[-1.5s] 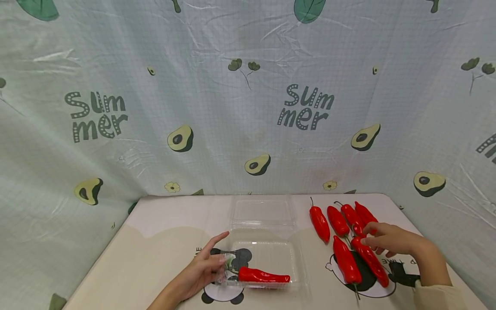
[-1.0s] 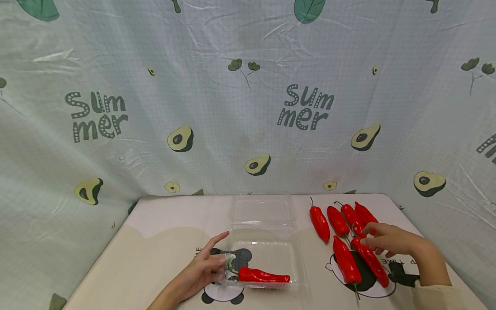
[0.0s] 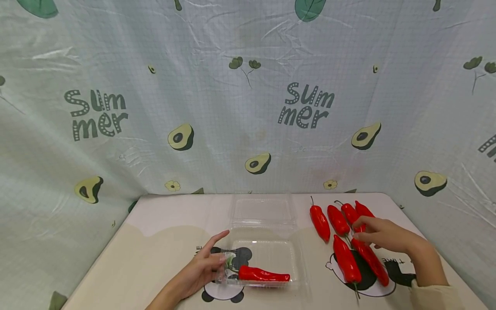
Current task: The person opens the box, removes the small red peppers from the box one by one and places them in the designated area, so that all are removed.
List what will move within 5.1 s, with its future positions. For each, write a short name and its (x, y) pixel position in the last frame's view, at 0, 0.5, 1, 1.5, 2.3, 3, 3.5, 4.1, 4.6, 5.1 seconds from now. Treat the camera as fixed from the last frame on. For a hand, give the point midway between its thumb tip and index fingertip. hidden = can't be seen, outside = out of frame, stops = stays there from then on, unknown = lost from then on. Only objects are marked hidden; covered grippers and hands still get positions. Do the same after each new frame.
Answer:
red pepper: (263, 275) (263, 275) (263, 275) (263, 275) (263, 275) (264, 275) (264, 271) (265, 268) (268, 261) (272, 255)
right hand: (349, 234) (328, 229) (293, 233) (260, 250) (250, 270) (250, 272) (249, 271) (249, 267) (251, 259) (255, 253)

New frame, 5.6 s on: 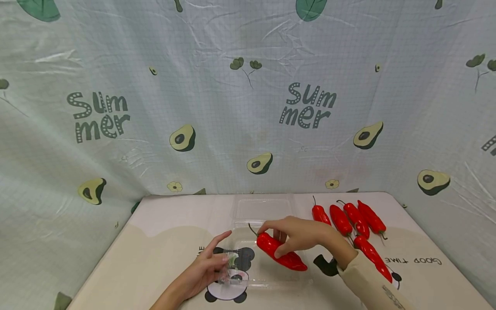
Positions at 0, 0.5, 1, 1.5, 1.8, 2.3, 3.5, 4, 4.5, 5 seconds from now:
red pepper: (281, 252) (291, 251) (307, 249) (324, 248) (333, 243) (353, 239) (388, 246) (396, 254) (395, 258) (395, 259)
right hand: (264, 247) (274, 244) (291, 236) (310, 232) (320, 229) (340, 226) (378, 230) (386, 237) (386, 241) (386, 245)

